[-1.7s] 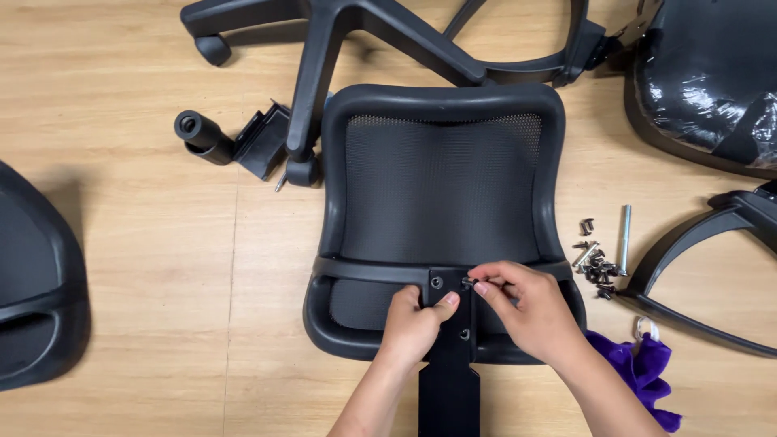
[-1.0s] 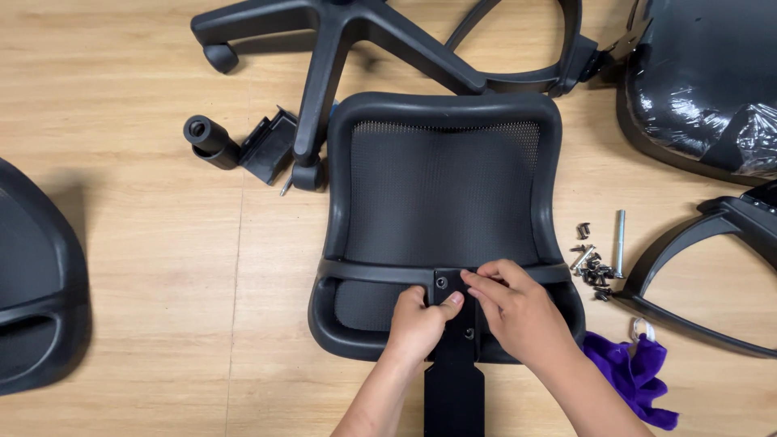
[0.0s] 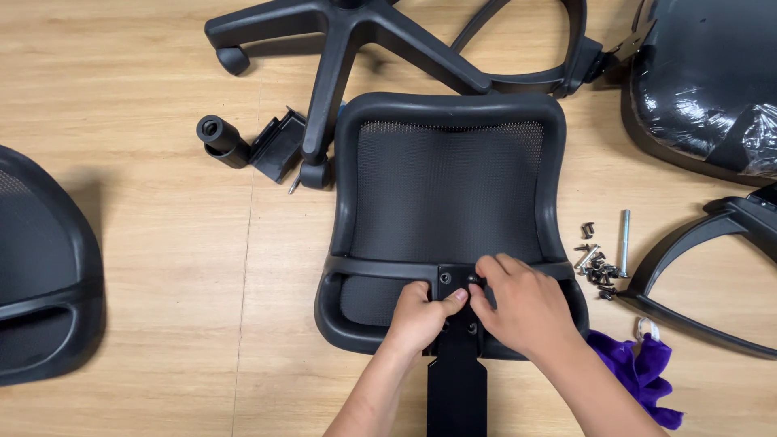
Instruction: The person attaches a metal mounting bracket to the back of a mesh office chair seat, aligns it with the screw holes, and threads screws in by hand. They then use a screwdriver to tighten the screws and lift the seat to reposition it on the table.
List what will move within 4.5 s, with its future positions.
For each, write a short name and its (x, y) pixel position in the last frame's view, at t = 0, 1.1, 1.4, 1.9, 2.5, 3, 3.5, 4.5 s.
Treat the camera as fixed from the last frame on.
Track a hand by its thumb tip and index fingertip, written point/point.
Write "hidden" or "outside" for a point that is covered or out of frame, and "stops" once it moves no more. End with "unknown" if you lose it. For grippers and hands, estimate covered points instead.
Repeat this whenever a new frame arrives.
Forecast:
right hand: (471, 287)/(487, 278) (461, 273)/(484, 281) (466, 283)/(488, 283) (464, 276)/(486, 286) (465, 278)/(489, 285) (466, 273)/(489, 284) stops

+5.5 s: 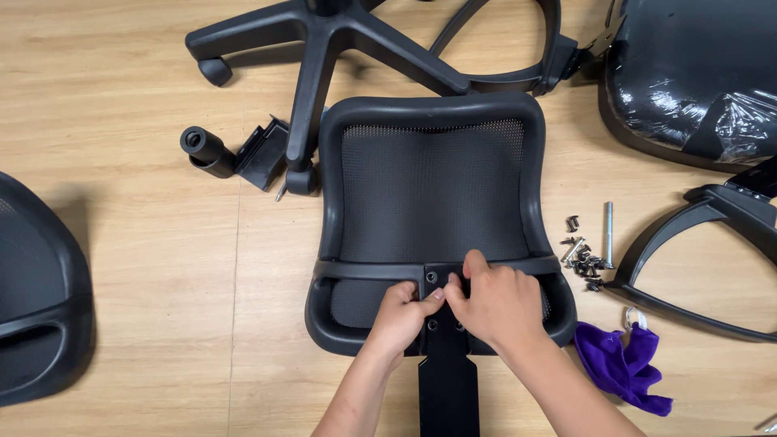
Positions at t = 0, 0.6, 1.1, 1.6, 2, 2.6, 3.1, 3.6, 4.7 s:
right hand: (452, 275)/(473, 278) (462, 269)/(482, 279) (598, 274)/(602, 270) (553, 273)/(548, 269) (468, 329)/(466, 323) (459, 330)/(462, 319) (452, 320)/(473, 329) (456, 328)/(471, 329) (451, 321)/(474, 326)

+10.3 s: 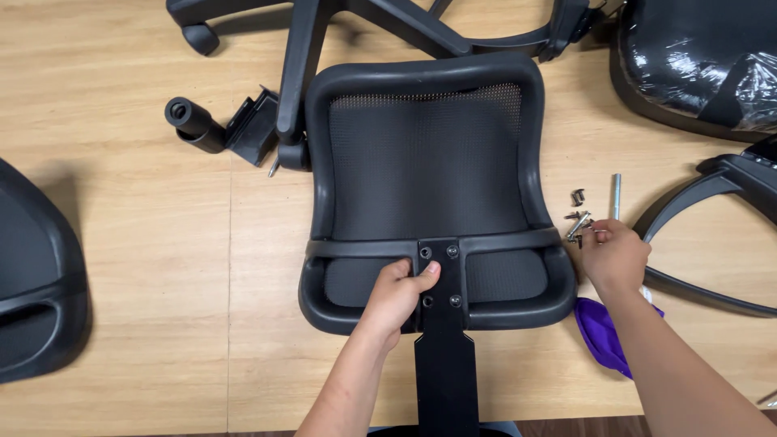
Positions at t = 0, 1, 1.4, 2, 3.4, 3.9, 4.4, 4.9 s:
left hand: (437, 263)/(443, 271) (438, 268)/(441, 272) (439, 268)/(440, 276) (436, 273)/(440, 277) (429, 269)/(437, 280) (437, 274)/(435, 282) (435, 275)/(436, 282) (436, 277)/(430, 286)
right hand: (588, 230)/(596, 228) (433, 256)/(434, 252) (426, 255)/(422, 247) (420, 262)/(429, 256) (422, 265)/(432, 244) (411, 254)/(432, 247) (416, 256)/(436, 246) (424, 262)/(430, 252)

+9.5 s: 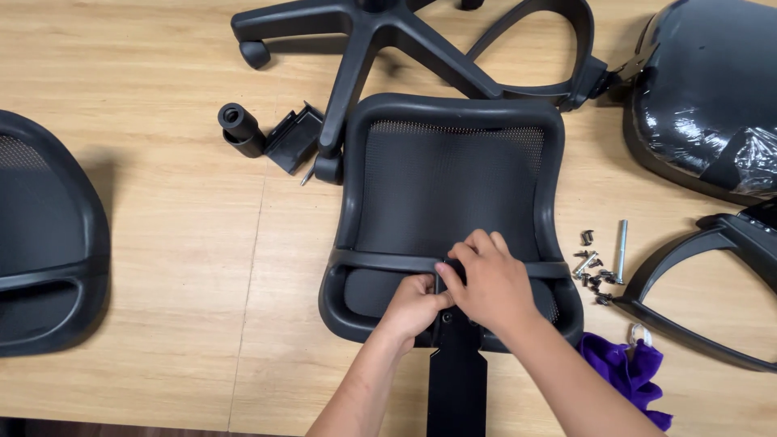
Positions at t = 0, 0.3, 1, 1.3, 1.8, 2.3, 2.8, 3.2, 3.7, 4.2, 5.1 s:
short black screw: hidden hidden hidden hidden hidden hidden (611, 270) (592, 260) (581, 271) hidden hidden
right hand: (437, 269)/(454, 259) (440, 269)/(457, 259) (443, 266)/(457, 260) (445, 272)/(452, 265) (446, 271)/(456, 262) (530, 261)/(536, 257) (616, 274)/(620, 269) (603, 265)/(598, 261) (587, 268)/(581, 264) (489, 310)/(481, 308) (451, 324)/(451, 312)

